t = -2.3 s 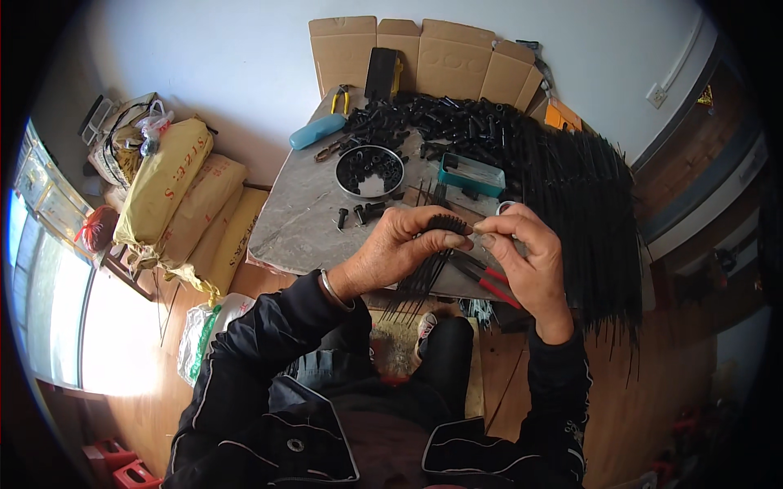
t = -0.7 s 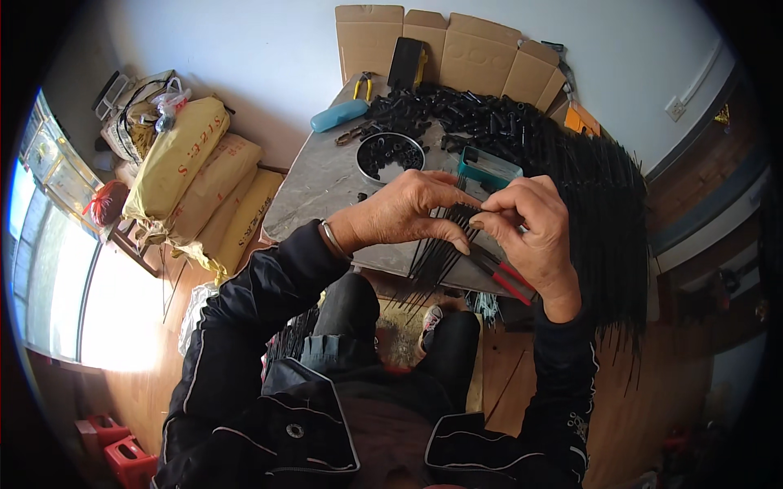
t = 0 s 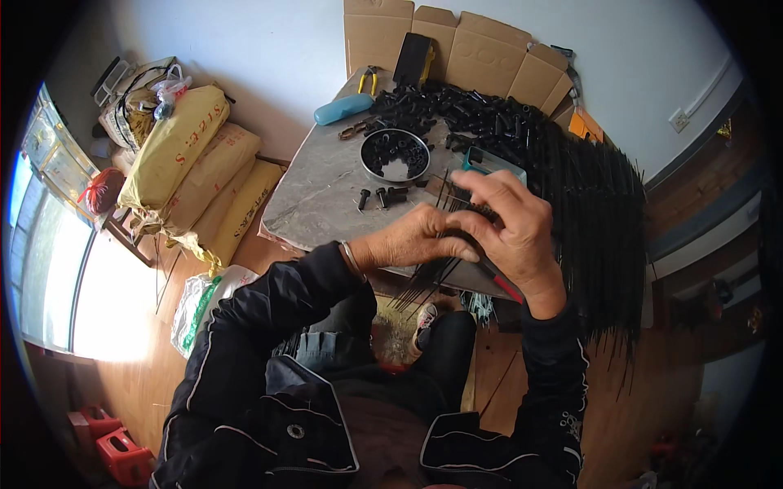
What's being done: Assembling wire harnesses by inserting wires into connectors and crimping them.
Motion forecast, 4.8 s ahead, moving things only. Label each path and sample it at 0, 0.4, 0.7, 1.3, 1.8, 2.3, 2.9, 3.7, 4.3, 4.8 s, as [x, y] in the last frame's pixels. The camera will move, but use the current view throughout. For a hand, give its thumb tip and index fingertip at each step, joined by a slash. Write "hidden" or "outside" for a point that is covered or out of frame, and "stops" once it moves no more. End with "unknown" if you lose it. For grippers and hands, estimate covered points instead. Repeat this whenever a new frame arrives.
bundle of thin black rods: [436, 259] [442, 249] [450, 244] [445, 244] [442, 237] [444, 242] [446, 243] [450, 245] hidden hidden
thin silver wire: hidden hidden hidden hidden [489, 164] [483, 177] [475, 195] stops
left hand: [468, 262]/[461, 249] [433, 289]/[450, 238] [435, 289]/[452, 227] [433, 301]/[450, 240] stops
right hand: [460, 209]/[468, 193] [461, 201]/[468, 188] [525, 214]/[524, 208] [504, 200]/[506, 195] [495, 166]/[500, 167] [449, 173]/[452, 171] [486, 197]/[486, 194] unknown

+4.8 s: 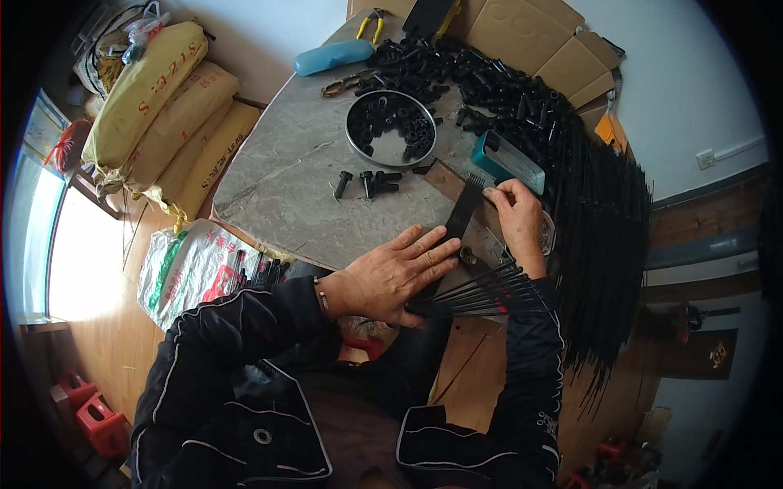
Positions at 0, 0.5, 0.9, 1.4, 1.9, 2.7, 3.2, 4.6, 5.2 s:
thin silver wire: hidden hidden hidden hidden hidden [508, 156] [493, 203] [487, 199] [486, 199]
right hand: [495, 193]/[497, 193] [493, 194]/[492, 188] [497, 194]/[495, 188] [493, 189]/[490, 179] [503, 194]/[501, 191] [517, 157]/[522, 158] [509, 209]/[506, 205] [505, 197]/[500, 193] [506, 197]/[503, 187]

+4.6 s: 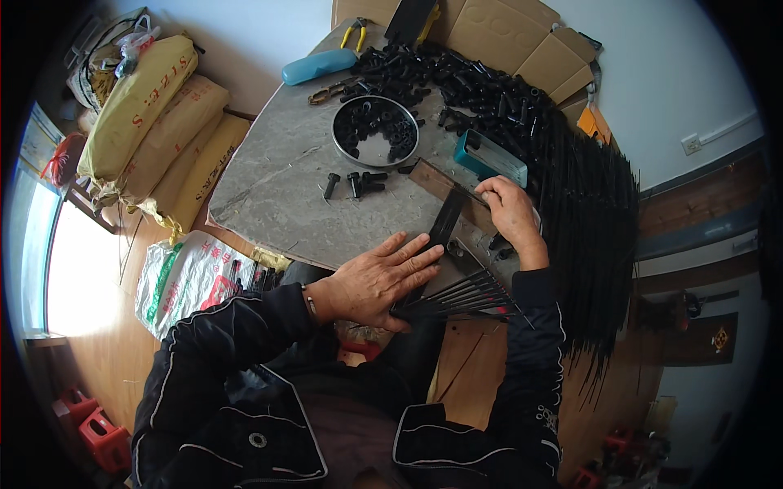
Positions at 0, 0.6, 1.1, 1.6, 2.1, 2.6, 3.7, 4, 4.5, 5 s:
bundle of thin black rods: [431, 257] [432, 258] [437, 253] [372, 208] [353, 346] [365, 380] [381, 309] [405, 347] [386, 377] [392, 377]
thin silver wire: [471, 194] [470, 195] hidden hidden hidden hidden hidden hidden [429, 319] hidden
left hand: [406, 330]/[435, 265] [405, 331]/[438, 266] [405, 325]/[435, 261] [410, 142]/[470, 67] [342, 350]/[359, 318] [356, 391]/[348, 395] [383, 357]/[392, 352] [417, 352]/[425, 351] [416, 338]/[428, 334] [418, 365]/[440, 348]
right hand: [489, 192]/[484, 188] [490, 192]/[486, 182] [475, 207]/[463, 191] [423, 293]/[409, 272] [375, 377]/[367, 376] [369, 367]/[364, 352] [339, 380]/[331, 368] [374, 394]/[364, 378] [547, 467]/[515, 448] [382, 365]/[376, 349]

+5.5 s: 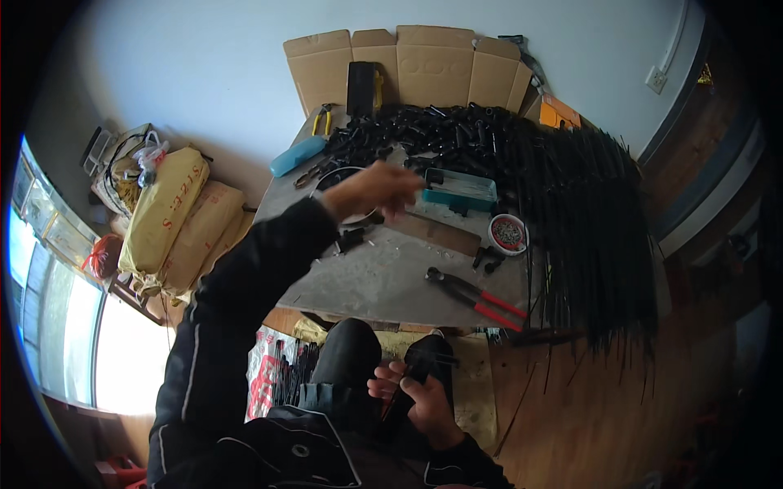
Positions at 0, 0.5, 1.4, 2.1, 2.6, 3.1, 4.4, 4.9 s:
bundle of thin black rods: [414, 379] [423, 363] [414, 375] [381, 401] [388, 404] [388, 404] [386, 396] [383, 404]
long black plastic connector: hidden hidden [433, 170] [357, 324] [372, 326] [373, 326] [357, 340] [351, 347]
thin silver wire: hidden hidden hidden [404, 351] [415, 361] [419, 363] [419, 361] [374, 356]
left hand: [420, 182]/[422, 189] [426, 150]/[423, 146] [432, 189]/[427, 184] [369, 331]/[380, 329] [386, 333]/[394, 330] [391, 334]/[396, 333] [380, 364]/[385, 348] [375, 365]/[381, 347]
right hand: [404, 380]/[392, 366] [414, 369]/[404, 355] [412, 367]/[401, 354] [383, 379]/[376, 373] [390, 380]/[381, 375] [392, 381]/[383, 376] [376, 384]/[384, 380] [377, 383]/[372, 387]

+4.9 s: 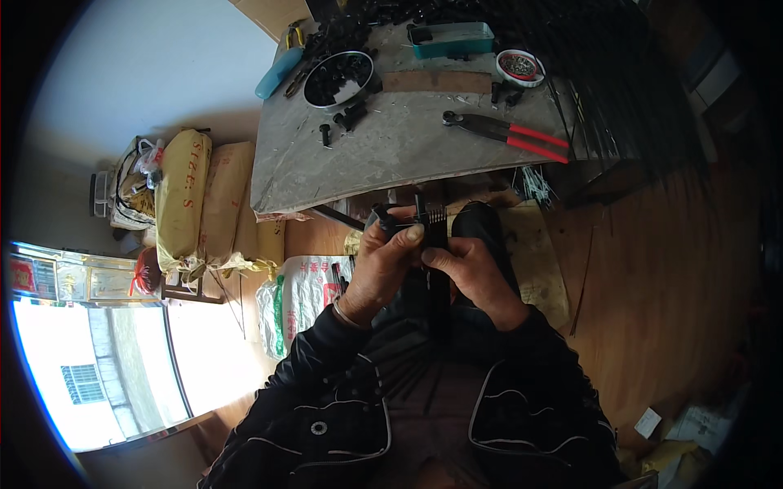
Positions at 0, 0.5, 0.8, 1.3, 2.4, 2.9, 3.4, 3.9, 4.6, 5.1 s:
long black plastic connector: [384, 220] [384, 225] [388, 225] [411, 171] [425, 171] [422, 171] [427, 175] [421, 181] [421, 186] [414, 195]
thin silver wire: [412, 224] [416, 227] [446, 220] [453, 206] hidden hidden hidden hidden [460, 215] hidden
left hand: [414, 232]/[417, 212] [414, 238]/[419, 225] [419, 234]/[422, 223] [408, 158]/[438, 191] [437, 181]/[431, 167] [433, 182]/[446, 169] [425, 181]/[444, 166] [417, 182]/[439, 175] [425, 227]/[425, 204] [417, 234]/[419, 210]
right hand: [422, 253]/[421, 263] [424, 258]/[423, 262] [420, 248]/[428, 220] [418, 241]/[418, 221] [422, 234]/[425, 235] [422, 232]/[424, 230] [425, 232]/[427, 225] [422, 231]/[425, 229] [419, 238]/[420, 230] [423, 249]/[421, 245]

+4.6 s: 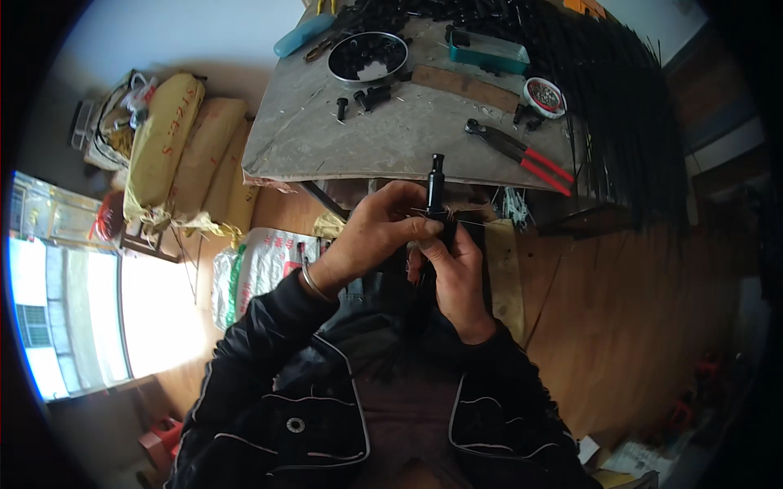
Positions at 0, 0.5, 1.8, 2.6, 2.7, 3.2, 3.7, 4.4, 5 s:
bundle of thin black rods: [426, 279] [427, 280] [426, 254] [413, 257] [410, 255] [420, 261] [418, 266] [423, 265] [429, 262]
long black plastic connector: [436, 186] [428, 193] [463, 170] [440, 186] [434, 183] [444, 194] [442, 204] [453, 206] [455, 202]
thin silver wire: [467, 222] hidden [482, 217] hidden hidden hidden hidden hidden hidden
left hand: [432, 228]/[433, 205] [422, 233]/[429, 209] [456, 210]/[448, 182] [438, 228]/[437, 199] [436, 223]/[436, 196] [443, 230]/[447, 208] [435, 238]/[441, 221] [430, 227]/[451, 219] [446, 225]/[470, 232]
right hand: [423, 237]/[423, 229] [423, 248]/[419, 244] [446, 217]/[455, 192] [423, 239]/[424, 238] [420, 240]/[422, 238] [430, 245]/[437, 251] [429, 245]/[431, 239] [434, 255]/[434, 210] [433, 254]/[439, 226]

